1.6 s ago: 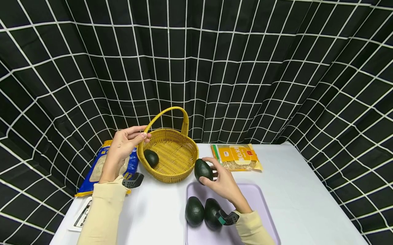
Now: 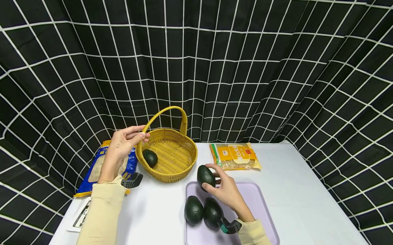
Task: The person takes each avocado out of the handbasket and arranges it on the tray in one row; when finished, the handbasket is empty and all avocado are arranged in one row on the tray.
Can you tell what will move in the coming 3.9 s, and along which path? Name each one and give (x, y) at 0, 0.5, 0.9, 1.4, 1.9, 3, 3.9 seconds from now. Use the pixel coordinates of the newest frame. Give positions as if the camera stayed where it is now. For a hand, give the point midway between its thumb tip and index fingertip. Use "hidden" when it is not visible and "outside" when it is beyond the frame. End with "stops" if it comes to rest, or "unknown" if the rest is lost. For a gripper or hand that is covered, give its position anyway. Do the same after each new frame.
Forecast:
dark green avocado: (206, 178) (207, 179) (207, 182) (208, 184) (214, 184) (225, 192) (231, 203)
right hand: (208, 175) (208, 177) (209, 180) (210, 182) (215, 180) (226, 188) (232, 199)

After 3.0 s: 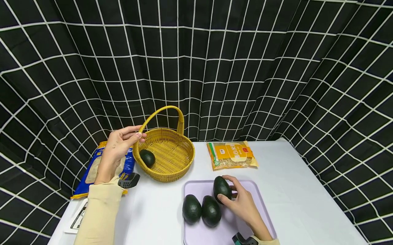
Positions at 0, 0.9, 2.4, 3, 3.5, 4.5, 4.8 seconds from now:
dark green avocado: (222, 190) (228, 200) (230, 210) (232, 211) (232, 211) (230, 213) (230, 213)
right hand: (224, 186) (229, 197) (231, 205) (234, 204) (234, 203) (229, 177) (222, 169)

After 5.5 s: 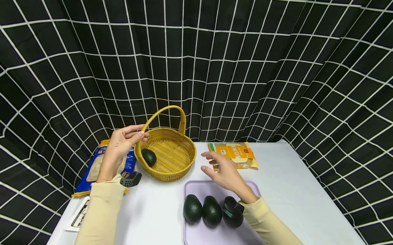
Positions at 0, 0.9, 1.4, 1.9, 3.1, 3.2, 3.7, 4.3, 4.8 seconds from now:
right hand: (206, 161) (185, 156) (173, 154) (166, 150) (154, 148) (153, 148) (150, 150) (146, 153) (147, 154)

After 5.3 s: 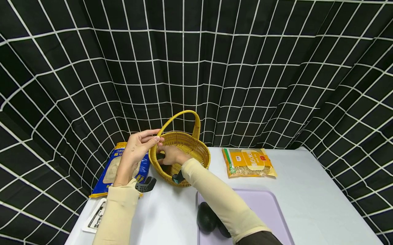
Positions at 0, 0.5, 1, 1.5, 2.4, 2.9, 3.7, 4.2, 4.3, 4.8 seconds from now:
dark green avocado: (164, 161) (163, 160) (163, 159) (164, 159) (166, 152) (171, 151) (181, 152) (187, 153) (189, 154) (197, 157)
right hand: (160, 158) (161, 159) (162, 159) (162, 158) (167, 149) (172, 150) (181, 150) (187, 151) (189, 152) (196, 155)

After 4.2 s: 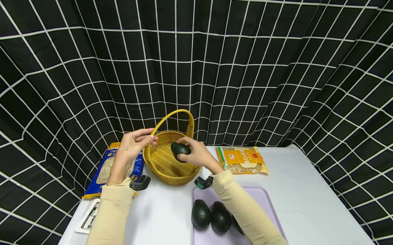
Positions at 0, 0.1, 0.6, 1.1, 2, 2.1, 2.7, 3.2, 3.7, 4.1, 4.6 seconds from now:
dark green avocado: (181, 152) (183, 152) (190, 155) (199, 157) (215, 164) (217, 165) (231, 171) (241, 179) (249, 186) (253, 193) (258, 200)
right hand: (181, 150) (183, 151) (190, 153) (199, 155) (216, 161) (218, 162) (232, 168) (243, 175) (250, 182) (254, 189) (259, 196)

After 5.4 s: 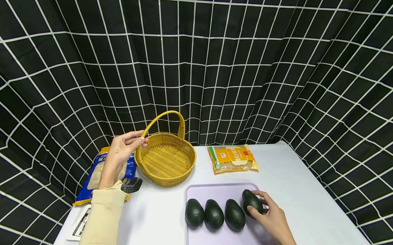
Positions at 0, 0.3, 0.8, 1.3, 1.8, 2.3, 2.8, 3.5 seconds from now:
dark green avocado: (252, 203) (253, 206) (253, 210) (252, 210) (250, 210) (250, 211) (252, 212) (254, 211)

